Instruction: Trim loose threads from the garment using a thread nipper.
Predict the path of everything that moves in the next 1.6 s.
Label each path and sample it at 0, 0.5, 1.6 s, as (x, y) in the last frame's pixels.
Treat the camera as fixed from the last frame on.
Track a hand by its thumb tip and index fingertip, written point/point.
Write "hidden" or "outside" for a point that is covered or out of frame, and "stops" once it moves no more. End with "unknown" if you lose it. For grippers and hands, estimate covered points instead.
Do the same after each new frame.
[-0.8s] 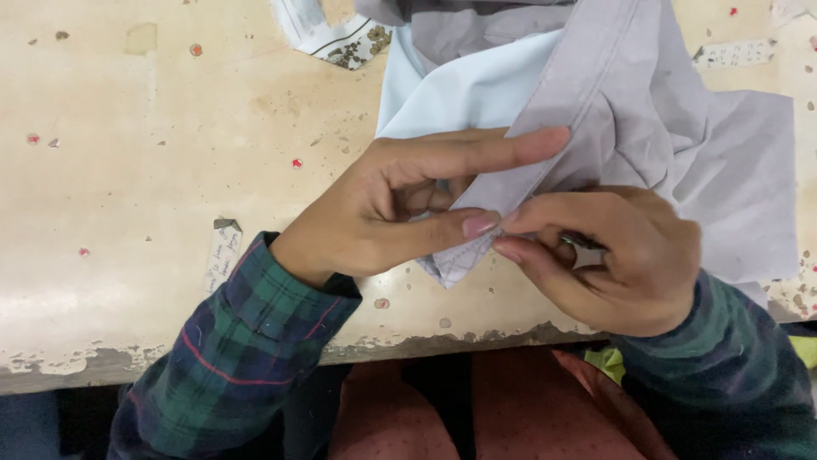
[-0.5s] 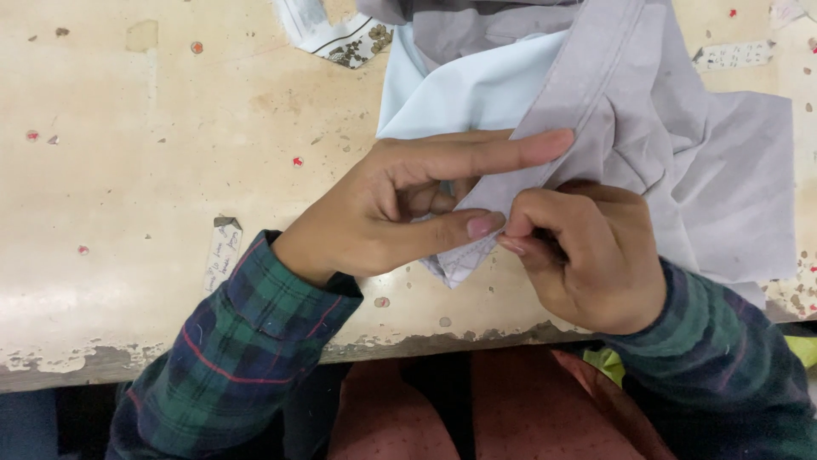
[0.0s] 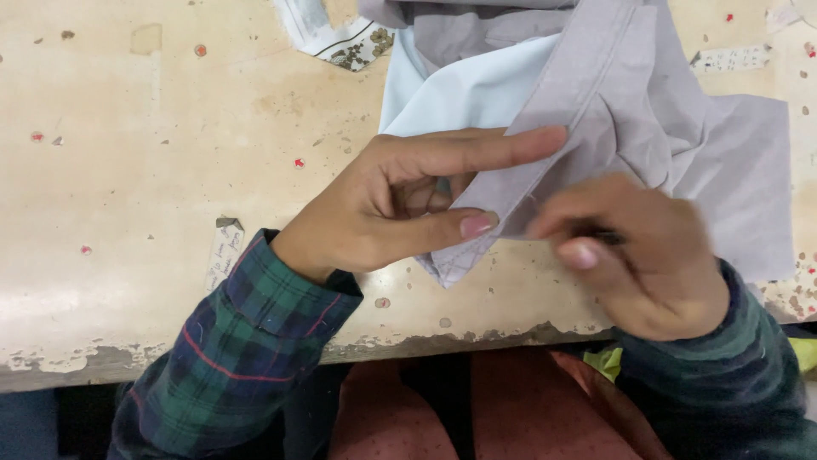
small dark thread nipper: (600, 235) (553, 235) (587, 227)
right hand: (574, 240)/(537, 232) (531, 235)/(506, 233) (552, 194)/(556, 209)

